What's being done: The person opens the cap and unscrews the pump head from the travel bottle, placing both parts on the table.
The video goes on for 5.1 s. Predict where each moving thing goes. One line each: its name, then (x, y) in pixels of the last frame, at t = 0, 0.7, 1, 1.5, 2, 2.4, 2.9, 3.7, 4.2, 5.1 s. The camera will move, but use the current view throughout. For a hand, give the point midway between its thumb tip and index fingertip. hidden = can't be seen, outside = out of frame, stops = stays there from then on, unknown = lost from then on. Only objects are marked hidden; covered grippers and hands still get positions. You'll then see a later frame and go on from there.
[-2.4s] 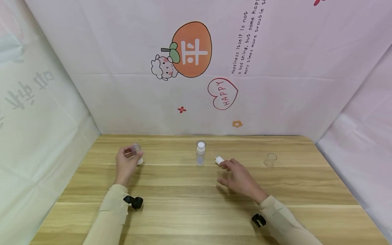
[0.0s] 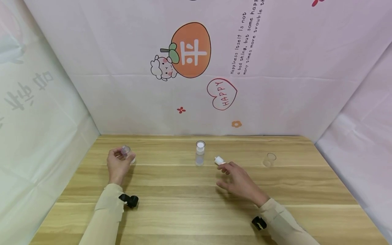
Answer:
left hand: (131, 151) (130, 149) (132, 145) (147, 140) (166, 143) (180, 147) (192, 153) (202, 155) (203, 154) (205, 154)
right hand: (221, 176) (221, 176) (220, 176) (220, 178) (219, 177) (217, 177) (216, 178) (216, 184) stops

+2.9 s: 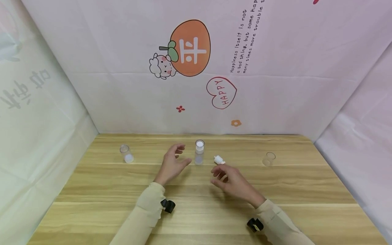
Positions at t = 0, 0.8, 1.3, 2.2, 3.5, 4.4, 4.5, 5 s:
clear travel bottle: (199, 157) (199, 157) (199, 157) (199, 156) (193, 160) (193, 167) stops
clear plastic cap: (200, 144) (200, 144) (200, 145) (199, 144) (206, 154) (208, 164) (209, 165) (210, 168)
white pump head: (200, 148) (200, 148) (200, 148) (199, 148) (203, 156) (206, 164) (207, 165) (207, 168)
left hand: (191, 152) (201, 154) (203, 154) (205, 153) (203, 159) (203, 167) stops
right hand: (215, 177) (215, 183) (214, 185) (213, 186) (214, 174) (211, 169) stops

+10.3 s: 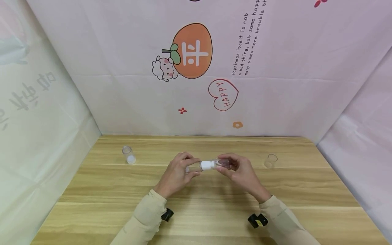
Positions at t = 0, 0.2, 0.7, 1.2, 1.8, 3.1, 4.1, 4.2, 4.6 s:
clear plastic cap: (222, 163) (224, 162) (232, 161) (243, 158) (246, 159) (242, 162) stops
right hand: (221, 163) (224, 162) (230, 160) (237, 158) (242, 159) (242, 162) (243, 158) (244, 158) (244, 156)

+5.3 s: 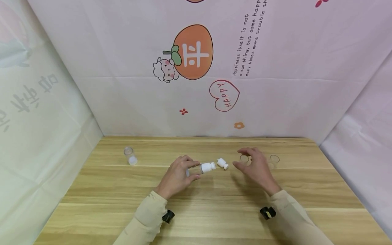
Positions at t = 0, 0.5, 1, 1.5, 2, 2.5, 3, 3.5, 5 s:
right hand: (240, 158) (228, 163) (222, 168) (217, 170) (213, 171) stops

